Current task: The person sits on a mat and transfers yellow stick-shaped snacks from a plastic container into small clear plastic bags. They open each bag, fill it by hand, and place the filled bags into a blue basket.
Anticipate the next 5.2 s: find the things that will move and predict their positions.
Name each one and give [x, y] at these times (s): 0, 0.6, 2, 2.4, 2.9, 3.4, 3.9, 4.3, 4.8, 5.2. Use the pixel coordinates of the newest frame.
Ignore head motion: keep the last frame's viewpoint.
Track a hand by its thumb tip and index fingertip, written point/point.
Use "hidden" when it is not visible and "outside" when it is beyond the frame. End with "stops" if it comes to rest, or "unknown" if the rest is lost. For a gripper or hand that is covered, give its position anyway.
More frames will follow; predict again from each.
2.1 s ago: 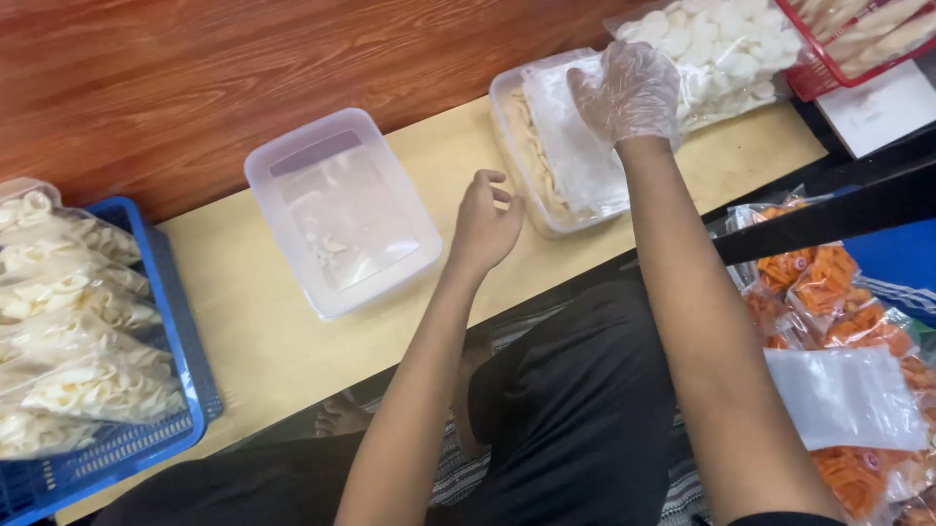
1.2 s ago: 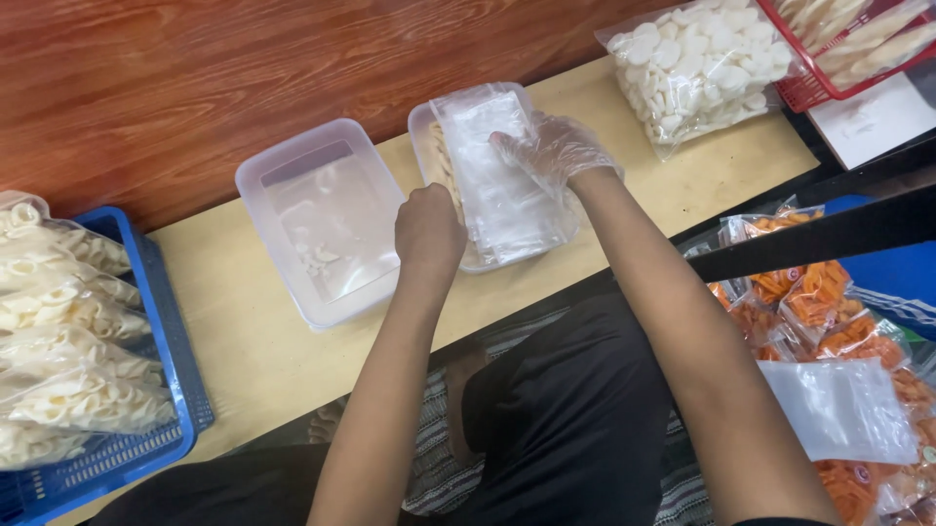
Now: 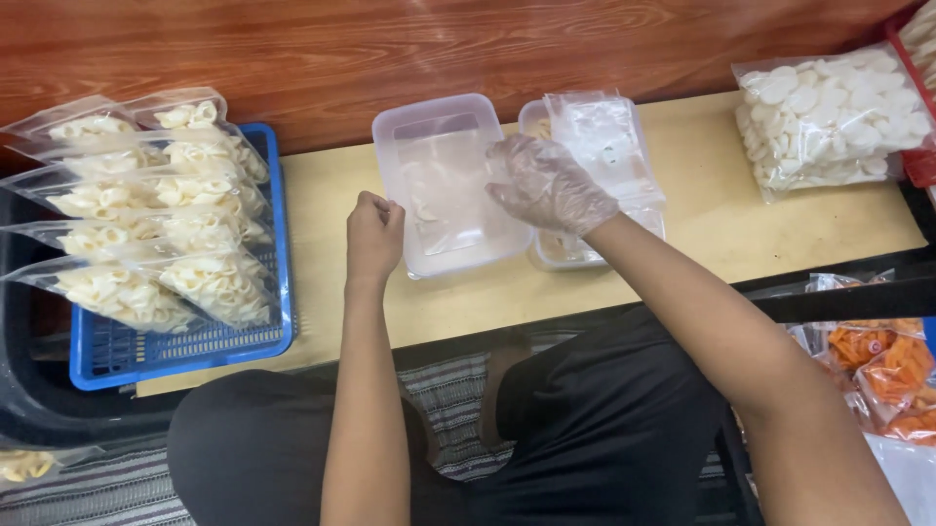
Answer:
clear tub of yellow stick snacks: [589, 186] [589, 186] [592, 183] [597, 162] [474, 167] [432, 181] [444, 182] [553, 167] [567, 162] [473, 169]
translucent plastic lid: [589, 181] [589, 181] [592, 180] [597, 158] [474, 161] [432, 177] [444, 178] [553, 163] [567, 158] [473, 165]
empty translucent plastic container: [450, 186] [429, 197] [426, 198] [426, 198] [426, 198] [467, 201] [512, 205] [549, 208] [557, 194] [557, 194]
stack of empty clear plastic bags: [604, 161] [604, 161] [602, 175] [608, 152] [478, 150] [434, 169] [449, 167] [566, 153] [583, 144] [479, 153]
left hand: [392, 207]/[388, 213] [360, 215]/[363, 223] [527, 195]/[520, 192] [520, 168]/[514, 168] [382, 174]/[375, 199] [354, 193]/[361, 203] [391, 181]/[389, 195] [509, 168]/[484, 183] [498, 158]/[488, 168] [386, 169]/[382, 186]
right hand: [482, 189]/[497, 156] [483, 189]/[477, 147] [652, 164]/[652, 179] [663, 137]/[661, 147] [517, 100]/[553, 155] [494, 154]/[492, 160] [485, 144]/[494, 145] [594, 132]/[604, 138] [632, 130]/[623, 135] [518, 115]/[529, 155]

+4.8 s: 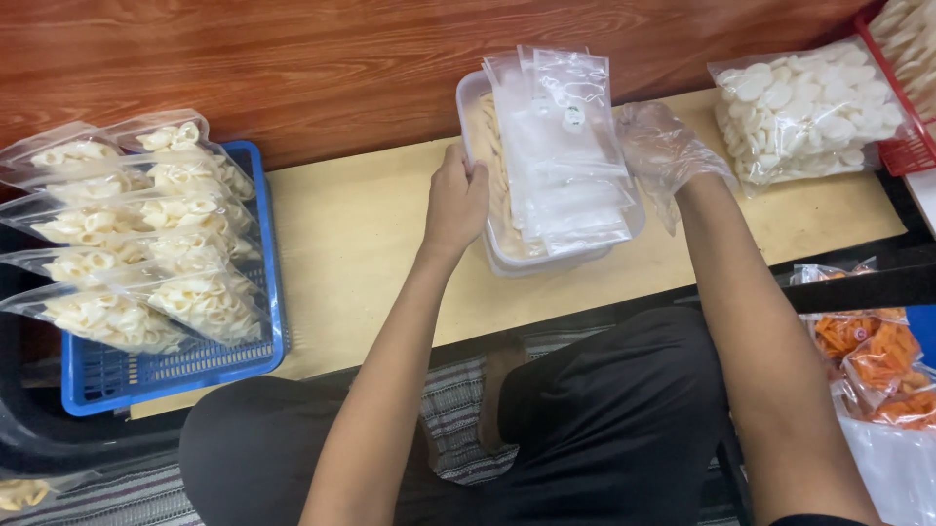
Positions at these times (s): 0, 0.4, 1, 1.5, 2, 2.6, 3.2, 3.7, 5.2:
clear tub of yellow stick snacks: [547, 167] [460, 176] [397, 219] [399, 223] [448, 212] [477, 206] stops
translucent plastic lid: [547, 162] [459, 172] [395, 216] [399, 220] [449, 209] [478, 203] stops
empty translucent plastic container: [547, 205] [547, 205] [547, 205] [535, 183] [613, 175] [641, 174] stops
stack of empty clear plastic bags: [562, 149] [460, 162] [391, 211] [397, 213] [454, 202] [486, 195] [482, 196] [448, 172] [294, 227]
left hand: [479, 165]/[470, 175] [369, 181]/[365, 198] [321, 216]/[327, 224] [335, 223]/[332, 230] [388, 218]/[389, 224] [419, 204]/[412, 203] [469, 203]/[441, 190] [435, 191]/[402, 170] [334, 286]/[305, 237]
right hand: [609, 132]/[601, 138] [495, 124]/[509, 162] [435, 202]/[452, 192] [461, 186]/[468, 144] [546, 183]/[561, 171] [515, 123]/[534, 150] [481, 184]/[513, 180] [437, 171]/[446, 164] [314, 227]/[327, 224]

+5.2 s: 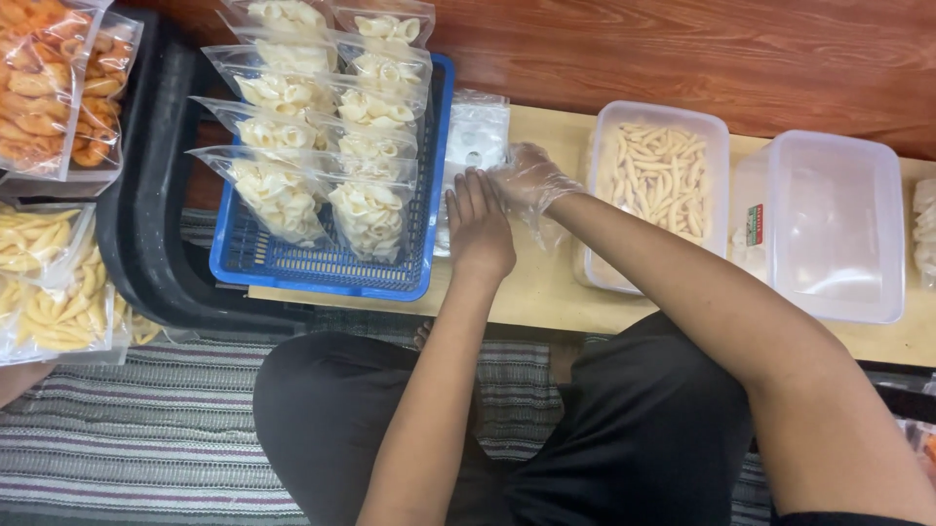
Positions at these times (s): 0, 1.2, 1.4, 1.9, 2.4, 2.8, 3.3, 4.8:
translucent plastic lid: [658, 196] [647, 203] [639, 204] [646, 202] [650, 203] [648, 204] [651, 200] [664, 188]
left hand: [491, 239]/[480, 179] [598, 196]/[589, 162] [620, 184]/[592, 148] [630, 174]/[600, 144] [613, 176]/[599, 144] [606, 172]/[598, 146] [621, 169]/[603, 143] [607, 167]/[613, 157]
right hand: [488, 172]/[494, 171] [727, 140]/[738, 134] [727, 156]/[715, 134] [723, 130]/[720, 124] [716, 122]/[723, 139] [729, 123]/[723, 134] [733, 113]/[722, 134] [741, 254]/[715, 224]

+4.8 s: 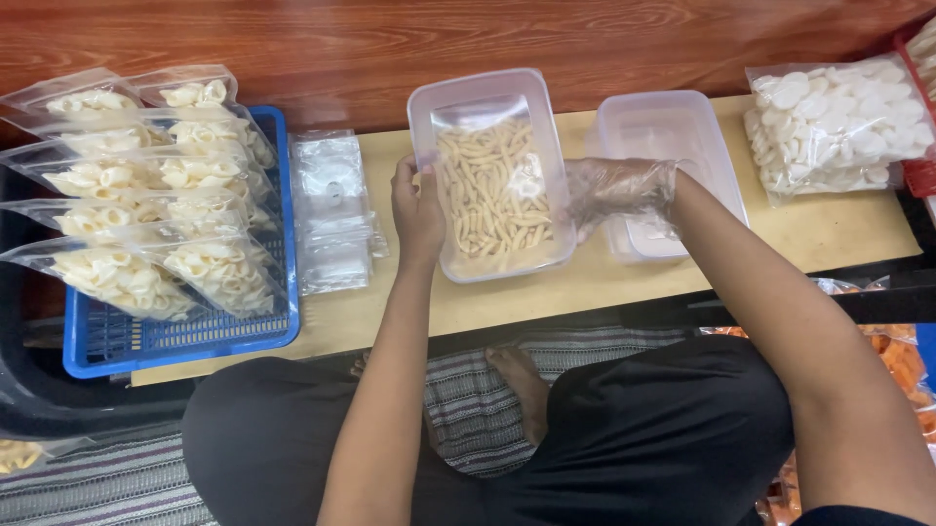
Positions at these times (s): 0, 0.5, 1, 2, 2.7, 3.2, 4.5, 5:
translucent plastic lid: [490, 175] [492, 171] [488, 173] [510, 156] [648, 152] [666, 166] stops
single small clear plastic bag: hidden hidden hidden hidden hidden hidden [329, 234] [319, 197]
left hand: [425, 170]/[432, 159] [430, 166]/[436, 147] [434, 165]/[439, 150] [435, 164]/[449, 160] [610, 207]/[581, 148] [643, 208]/[609, 167] [360, 282]/[343, 277] [334, 207]/[329, 225]
right hand: [551, 218]/[533, 197] [548, 184]/[537, 184] [544, 177]/[539, 188] [567, 161]/[568, 170] [709, 128]/[688, 139] [669, 127]/[688, 124] [354, 249]/[358, 233] [358, 178]/[350, 176]

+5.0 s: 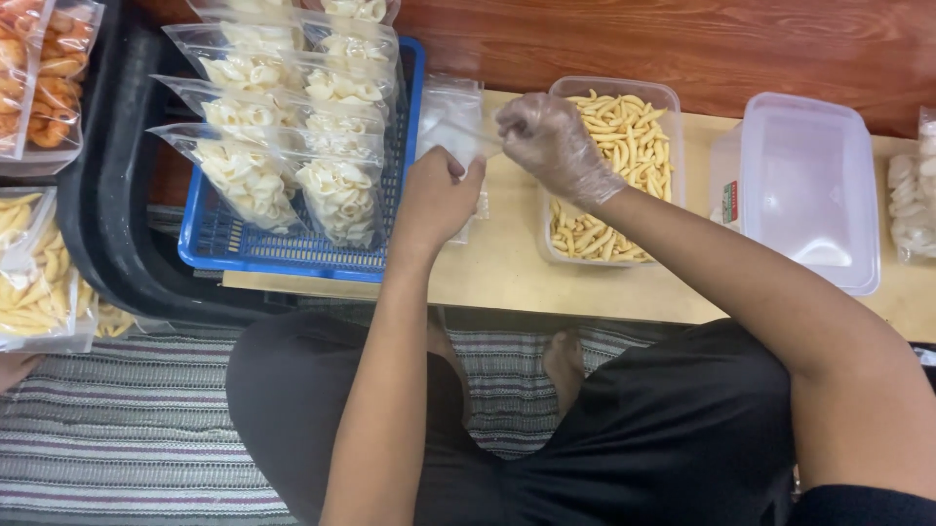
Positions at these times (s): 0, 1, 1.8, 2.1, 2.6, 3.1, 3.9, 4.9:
single small clear plastic bag: [459, 143] [578, 139] [591, 139] [586, 138] [574, 144] [573, 136] [583, 135] [593, 182]
left hand: [478, 156]/[461, 173] [576, 151]/[591, 161] [593, 176]/[604, 161] [601, 170]/[594, 151] [585, 180]/[576, 152] [562, 175]/[560, 172] [579, 204]/[601, 148] [587, 218]/[597, 159]
right hand: [498, 132]/[493, 128] [565, 182]/[571, 164] [592, 157]/[608, 144] [589, 152]/[590, 141] [583, 162]/[575, 154] [583, 166]/[587, 173] [588, 166]/[594, 173] [609, 226]/[593, 213]

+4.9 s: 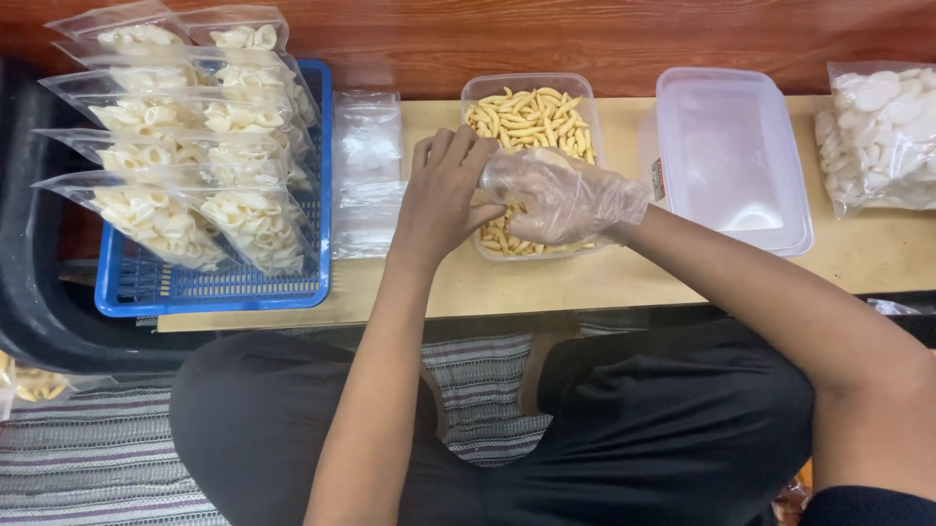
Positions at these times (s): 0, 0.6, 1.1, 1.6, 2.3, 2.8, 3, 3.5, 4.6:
handful of yellow stick snacks: hidden hidden hidden hidden hidden hidden [544, 138] [532, 125] [516, 181]
left hand: [501, 214]/[496, 153] [511, 190]/[499, 133] [505, 197]/[492, 133] [496, 201]/[478, 129] [503, 205]/[484, 135] [500, 203]/[486, 139] [500, 204]/[483, 133] [508, 201]/[479, 128] [518, 209]/[527, 136]
right hand: [506, 219]/[489, 208] [491, 176]/[484, 185] [502, 156]/[485, 160] [521, 184]/[532, 154] [533, 153]/[533, 145] [533, 153]/[532, 135] [543, 142]/[533, 135] [544, 116]/[541, 113] [542, 196]/[519, 197]

